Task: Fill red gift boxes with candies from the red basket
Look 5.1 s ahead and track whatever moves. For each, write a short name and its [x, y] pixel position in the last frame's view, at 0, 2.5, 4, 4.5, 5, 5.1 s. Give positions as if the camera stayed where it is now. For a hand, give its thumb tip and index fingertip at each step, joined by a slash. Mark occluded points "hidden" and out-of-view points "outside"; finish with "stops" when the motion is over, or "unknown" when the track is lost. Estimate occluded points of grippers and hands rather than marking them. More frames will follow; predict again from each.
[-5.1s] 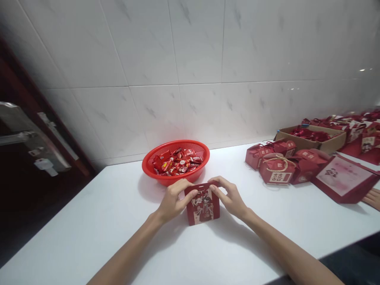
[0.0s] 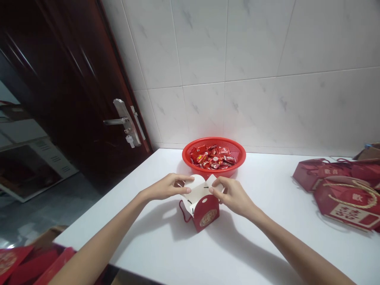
red gift box with round emblem and cord handles: [202, 205] [215, 202] stops
left hand: [191, 191]/[195, 180] [219, 159]/[220, 154] [220, 152]/[218, 148] [216, 146]/[215, 143] [214, 142]/[216, 147] [215, 143]/[216, 147]
right hand: [210, 188]/[212, 190] [231, 173]/[225, 166] [224, 146]/[224, 148] [227, 147]/[230, 145] [223, 147]/[223, 148] [221, 150]/[221, 150]

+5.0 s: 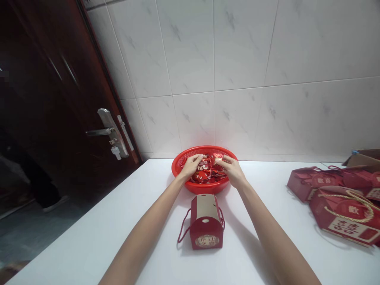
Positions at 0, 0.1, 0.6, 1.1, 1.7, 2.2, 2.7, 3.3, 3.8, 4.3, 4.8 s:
left hand: [205, 154]/[208, 158] [206, 154]/[208, 158] [206, 157]/[205, 148] [209, 162]/[206, 151] [214, 164]/[216, 157] [196, 182]/[199, 180] [203, 180]/[205, 175] [208, 166]/[209, 159] [208, 155]/[207, 152] [203, 148]/[203, 153] [207, 157]/[206, 154]
right hand: [214, 159]/[214, 159] [212, 162]/[212, 162] [214, 160]/[216, 160] [217, 156]/[219, 156] [214, 157]/[215, 156] [221, 155]/[224, 157] stops

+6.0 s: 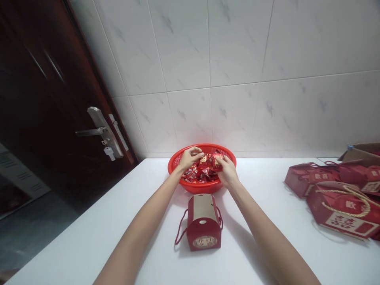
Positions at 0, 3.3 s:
left hand: [206, 154]/[201, 153] [205, 162]/[200, 164]

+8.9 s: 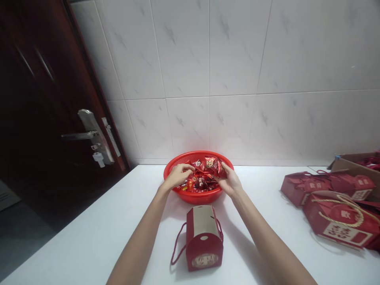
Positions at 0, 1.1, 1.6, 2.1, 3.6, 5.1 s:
red gift box with round emblem and cord handles: [204, 240] [204, 240] [204, 240] [204, 240] [203, 239] [211, 235]
handful of red wrapped candies: [214, 168] [216, 167] [216, 167] [216, 167] [207, 180] [212, 206]
right hand: [220, 163]/[220, 162] [220, 162]/[221, 161] [220, 161]/[221, 161] [218, 161]/[221, 161] [205, 180]/[201, 168] [211, 208]/[212, 205]

